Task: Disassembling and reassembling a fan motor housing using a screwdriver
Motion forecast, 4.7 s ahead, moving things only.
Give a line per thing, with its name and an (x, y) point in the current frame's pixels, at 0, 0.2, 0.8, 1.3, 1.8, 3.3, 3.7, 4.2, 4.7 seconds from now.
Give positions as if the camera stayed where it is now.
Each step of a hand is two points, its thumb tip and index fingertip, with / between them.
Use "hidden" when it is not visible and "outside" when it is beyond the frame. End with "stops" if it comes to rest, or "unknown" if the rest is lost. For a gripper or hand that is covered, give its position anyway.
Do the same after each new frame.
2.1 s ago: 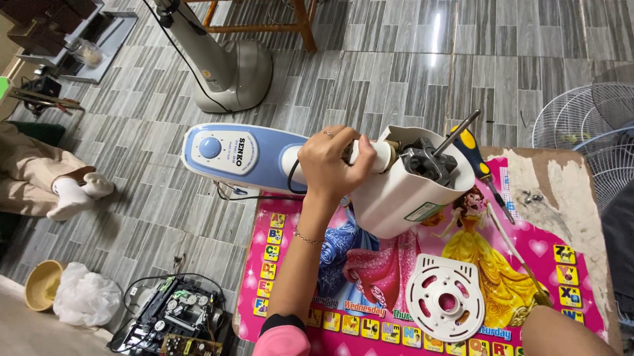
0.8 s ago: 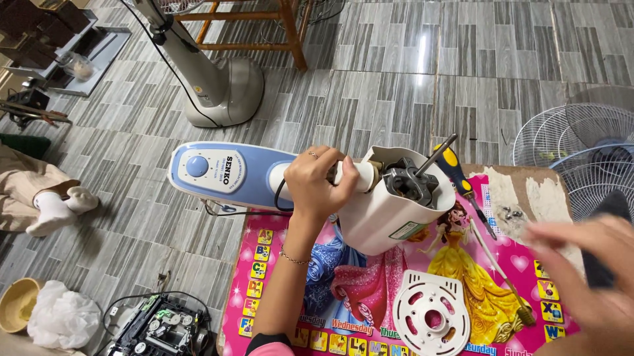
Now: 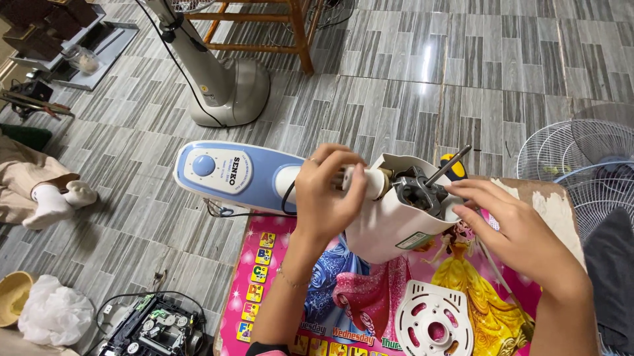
yellow and black screwdriver: (458, 176) (458, 176) (458, 176) (458, 176) (458, 176) (458, 176) (459, 177) (489, 148) (450, 172)
left hand: (360, 169)/(361, 168) (360, 291)/(359, 301) (340, 163)/(339, 164) (335, 194)/(338, 193) (367, 350)/(383, 320) (428, 205)/(435, 168) (425, 206)/(431, 171) (426, 208)/(423, 182) (426, 210)/(412, 194)
right hand: (459, 214)/(451, 195) (465, 212)/(454, 195) (417, 243)/(448, 206) (403, 247)/(450, 148) (399, 245)/(445, 147) (459, 209)/(479, 211) (452, 202)/(482, 205) (503, 169)/(496, 164) (440, 224)/(442, 210)

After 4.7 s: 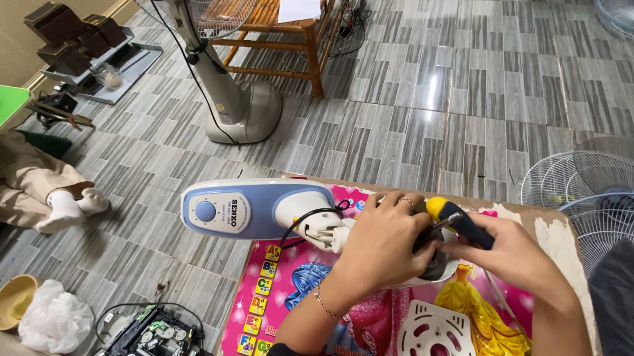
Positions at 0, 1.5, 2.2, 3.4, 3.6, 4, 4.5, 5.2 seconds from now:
blue and white Senko fan body with motor: (312, 220) (330, 218) (325, 214) (316, 219) stops
yellow and black screwdriver: (471, 231) (538, 232) (561, 217) (485, 221) (471, 213) (463, 204) (465, 179) (468, 180)
left hand: (434, 243)/(420, 225) (433, 252)/(442, 224) (441, 245)/(441, 205) (441, 249)/(425, 233) stops
right hand: (448, 254)/(450, 239) (451, 265)/(446, 229) (460, 249)/(467, 239) (573, 295)/(535, 275) (544, 288)/(511, 273) (500, 276)/(489, 270) (513, 260)/(493, 253) (502, 259)/(489, 245)

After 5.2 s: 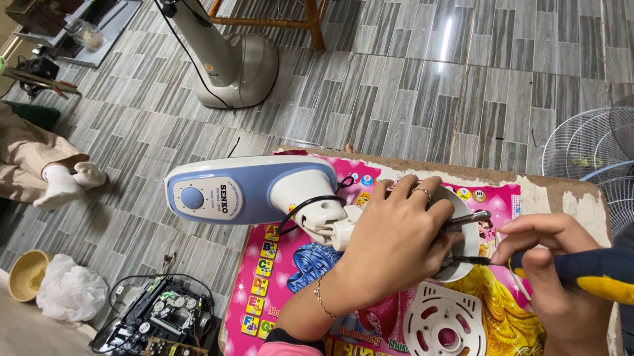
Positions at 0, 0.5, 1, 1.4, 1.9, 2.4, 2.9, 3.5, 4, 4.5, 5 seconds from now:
blue and white Senko fan body with motor: (310, 204) (310, 203) (309, 202) (308, 202) (309, 201) (309, 201) (309, 200) (309, 201) (307, 203) (313, 203) (414, 234)
yellow and black screwdriver: (545, 265) (543, 252) (544, 247) (545, 245) (550, 243) (553, 242) (554, 241) (496, 248) (543, 263) (503, 253) (595, 274)
left hand: (455, 234)/(437, 216) (455, 233)/(437, 216) (455, 234)/(438, 216) (454, 235)/(439, 218) (453, 233)/(438, 216) (452, 235)/(438, 216) (454, 234)/(437, 218) (451, 232)/(437, 215) (451, 235)/(437, 217) (450, 242)/(439, 223) (415, 252)/(418, 231)
right hand: (530, 248)/(513, 227) (539, 218)/(544, 202) (542, 224)/(568, 193) (533, 227)/(559, 200) (525, 229)/(520, 236) (519, 228)/(514, 238) (518, 228)/(514, 236) (475, 266)/(485, 231) (528, 278)/(567, 228) (464, 268)/(492, 228) (531, 285)/(613, 229)

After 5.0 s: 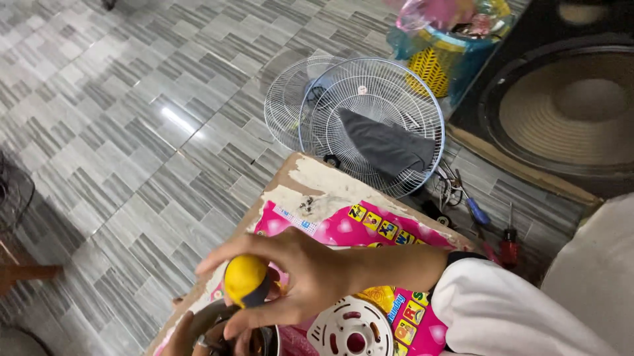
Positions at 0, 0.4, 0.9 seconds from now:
yellow and black screwdriver: (248, 285) (279, 262) (280, 252)
left hand: (244, 341)/(228, 327) (246, 334)/(214, 319) (256, 333)/(205, 310)
right hand: (237, 336)/(209, 268) (264, 288)/(261, 211) (265, 276)/(285, 189)

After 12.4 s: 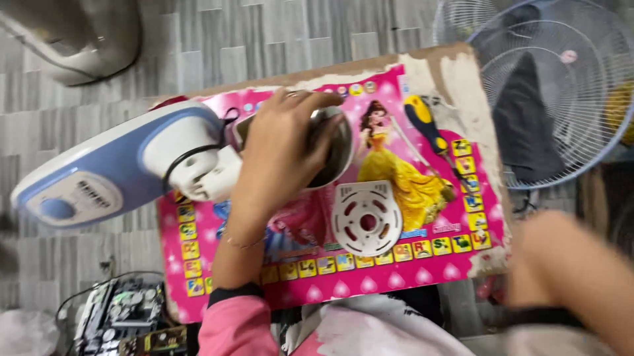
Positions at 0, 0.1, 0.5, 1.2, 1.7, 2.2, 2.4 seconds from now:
blue and white Senko fan body with motor: (186, 158) (193, 155) (212, 147) (196, 148) (167, 156) (168, 161) (165, 162)
round white slotted motor cover: (367, 219) (367, 219) (367, 219) (370, 228) (410, 151) (319, 128) (326, 126)
left hand: (334, 126)/(336, 104) (339, 124)/(341, 104) (339, 116)/(340, 100) (225, 153)/(272, 134) (266, 196)/(320, 129) (309, 161)/(314, 110) (306, 145)/(317, 95)

